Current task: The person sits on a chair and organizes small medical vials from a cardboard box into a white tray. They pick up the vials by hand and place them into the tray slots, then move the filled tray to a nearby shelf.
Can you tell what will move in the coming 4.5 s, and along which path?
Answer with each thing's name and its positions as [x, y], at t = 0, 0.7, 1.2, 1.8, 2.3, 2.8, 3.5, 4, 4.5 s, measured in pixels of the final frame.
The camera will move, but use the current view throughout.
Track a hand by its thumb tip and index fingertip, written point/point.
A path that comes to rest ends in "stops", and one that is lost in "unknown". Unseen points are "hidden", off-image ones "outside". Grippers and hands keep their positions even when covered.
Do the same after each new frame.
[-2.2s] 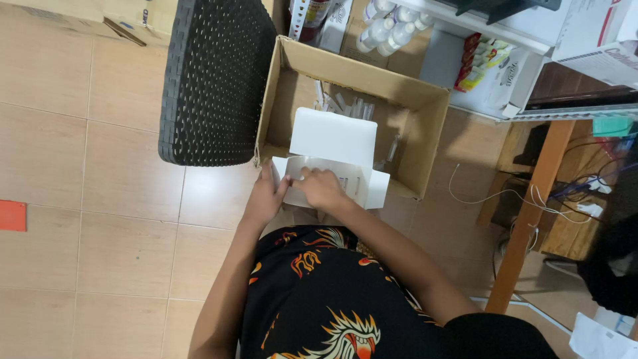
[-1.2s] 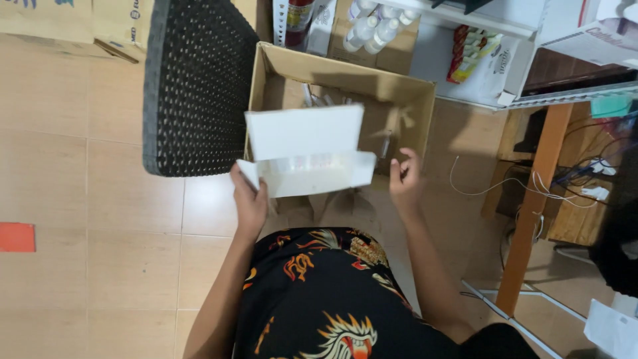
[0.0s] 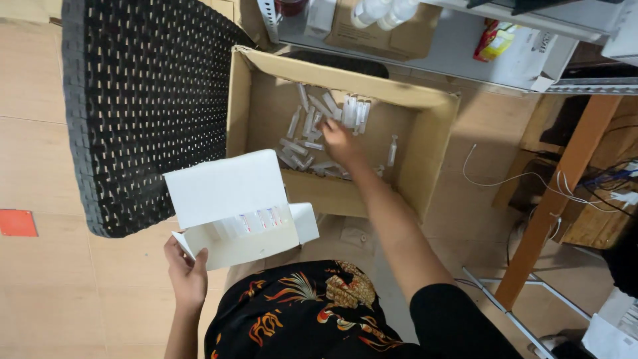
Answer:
bunch of clear plastic vials: [321, 125] [343, 144] [315, 129] [402, 175] [275, 224] [300, 218] [286, 216] [284, 223] [286, 223]
left hand: [204, 249]/[185, 234] [199, 249]/[184, 232] [204, 249]/[187, 234] [241, 238]/[222, 215] [252, 238]/[231, 215] [250, 232]/[232, 210] [252, 233]/[234, 211] [250, 234]/[234, 211] [255, 238]/[237, 216]
right hand: [330, 136]/[320, 127] [347, 153]/[345, 138] [308, 129]/[319, 117] [391, 178]/[392, 173] [267, 239]/[279, 231] [282, 218]/[285, 213] [272, 217]/[283, 207] [274, 233]/[269, 218] [283, 229]/[278, 210]

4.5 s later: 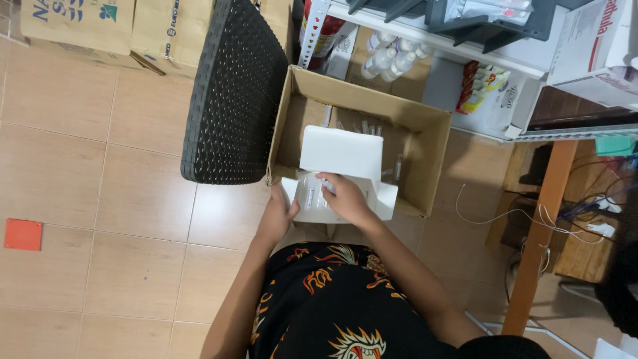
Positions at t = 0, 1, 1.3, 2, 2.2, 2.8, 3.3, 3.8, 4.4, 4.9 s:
bunch of clear plastic vials: [325, 186] [319, 189] [312, 187] [302, 186] [292, 186] [282, 214] [282, 207] [284, 207] [285, 213] [291, 212]
bunch of clear plastic vials: hidden hidden hidden hidden hidden hidden [355, 146] [355, 142] [336, 148] [353, 151]
left hand: [298, 199]/[283, 183] [287, 197]/[274, 191] [288, 198]/[274, 191] [272, 197]/[260, 197] [259, 200]/[247, 200] [250, 228]/[240, 224] [256, 223]/[246, 219] [254, 219]/[245, 214] [256, 223]/[247, 219] [260, 221]/[251, 218]
right hand: [323, 190]/[318, 176] [315, 190]/[315, 181] [308, 193]/[307, 180] [383, 181]/[385, 173] [401, 179]/[405, 170] [350, 171]/[371, 175] [377, 154]/[374, 158] [352, 152]/[352, 142] [345, 153]/[323, 146] [357, 163]/[362, 156]

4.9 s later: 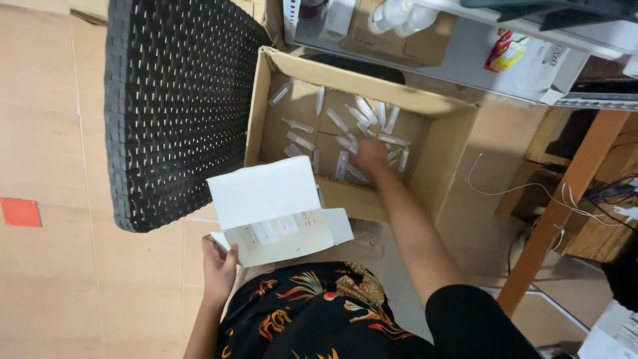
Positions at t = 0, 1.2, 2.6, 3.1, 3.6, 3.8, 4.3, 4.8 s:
bunch of clear plastic vials: [350, 145] [319, 203] [346, 205] [348, 212] [344, 209] [343, 204] [352, 201] [343, 208]
left hand: [234, 244]/[224, 239] [282, 237]/[267, 221] [283, 233]/[268, 219] stops
right hand: [353, 160]/[359, 151] [310, 222]/[327, 205] [339, 218]/[345, 214] [341, 221]/[350, 225] [345, 220]/[344, 202] [345, 214]/[345, 193] [344, 207]/[343, 207] [337, 210]/[351, 207]

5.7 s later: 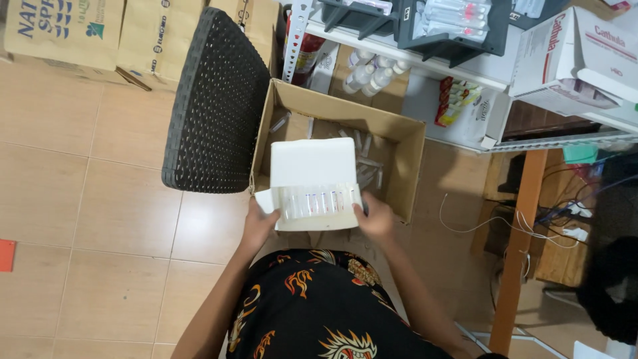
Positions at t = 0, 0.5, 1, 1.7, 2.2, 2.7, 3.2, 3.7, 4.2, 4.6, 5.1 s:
bunch of clear plastic vials: [334, 201] [331, 201] [326, 201] [319, 204] [309, 207] [300, 209] [278, 221] [274, 229] [272, 231] [273, 228] [287, 218]
bunch of clear plastic vials: hidden hidden hidden hidden hidden [332, 182] [332, 182] [333, 174] [298, 172] [319, 145] [337, 163]
left hand: [279, 209]/[268, 200] [280, 210]/[267, 196] [274, 216]/[262, 206] [274, 215]/[262, 204] [277, 212]/[261, 205] [246, 225]/[226, 215] [227, 241]/[218, 237] [223, 248]/[215, 244] [223, 251]/[214, 245] [226, 247]/[217, 241] [238, 238]/[225, 231]
right hand: [355, 205]/[358, 205] [354, 201]/[357, 196] [347, 205]/[353, 182] [333, 206]/[327, 193] [291, 218]/[282, 207] [369, 182]/[370, 175] [338, 178]/[338, 171] [317, 178]/[320, 175] [296, 172]/[296, 167] [315, 151]/[325, 141] [334, 167]/[337, 163]

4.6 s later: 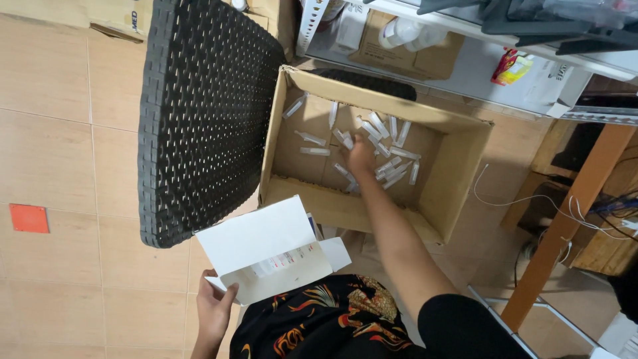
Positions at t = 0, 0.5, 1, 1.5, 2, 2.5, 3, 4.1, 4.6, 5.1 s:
bunch of clear plastic vials: [289, 257] [305, 250] [353, 250] hidden hidden hidden hidden hidden hidden hidden
bunch of clear plastic vials: [346, 141] [367, 169] [440, 243] [386, 243] [369, 247] [361, 245] [410, 248] [382, 232] [378, 246] [364, 249]
left hand: [236, 284]/[225, 275] [249, 278]/[234, 267] [289, 259]/[275, 242] [298, 256]/[277, 231] [300, 256]/[280, 232] [302, 257]/[286, 235] [302, 254]/[283, 234] [308, 255]/[289, 239] [305, 253]/[286, 237] [304, 250]/[283, 230]
right hand: [340, 150]/[353, 136] [363, 175]/[367, 168] [428, 248]/[426, 241] [386, 256]/[390, 242] [374, 259]/[374, 242] [374, 260]/[366, 232] [410, 255]/[408, 244] [384, 241]/[384, 237] [378, 260]/[377, 254] [358, 258]/[363, 245]

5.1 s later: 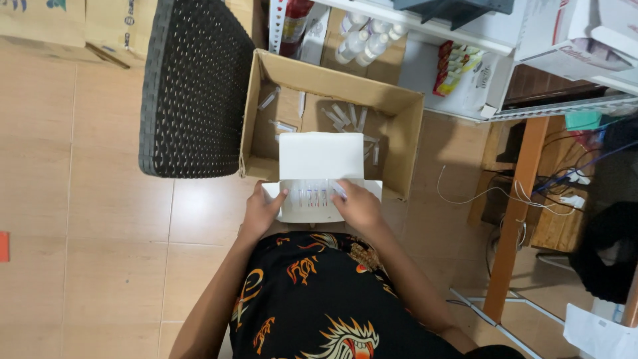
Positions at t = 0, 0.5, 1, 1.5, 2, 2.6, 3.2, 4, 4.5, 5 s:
bunch of clear plastic vials: [338, 190] [303, 198] [311, 196] [272, 189] [256, 207] [257, 204] [259, 208] stops
bunch of clear plastic vials: hidden hidden hidden [359, 150] [356, 142] [344, 139] [332, 131] [327, 132] [324, 123] [318, 124]
left hand: [287, 191]/[269, 182] [280, 186]/[276, 187] [284, 203]/[269, 185] [241, 205]/[229, 196] [230, 224]/[220, 215] [234, 224]/[225, 217] [235, 226]/[227, 219] [234, 224]/[224, 215] stops
right hand: [333, 195]/[337, 188] [303, 203]/[294, 194] [327, 193]/[323, 184] [379, 159]/[379, 154] [344, 154]/[351, 143] [338, 144]/[344, 147] [327, 143]/[334, 134] [335, 141]/[322, 132] [320, 133]/[328, 120] [316, 132]/[321, 129]

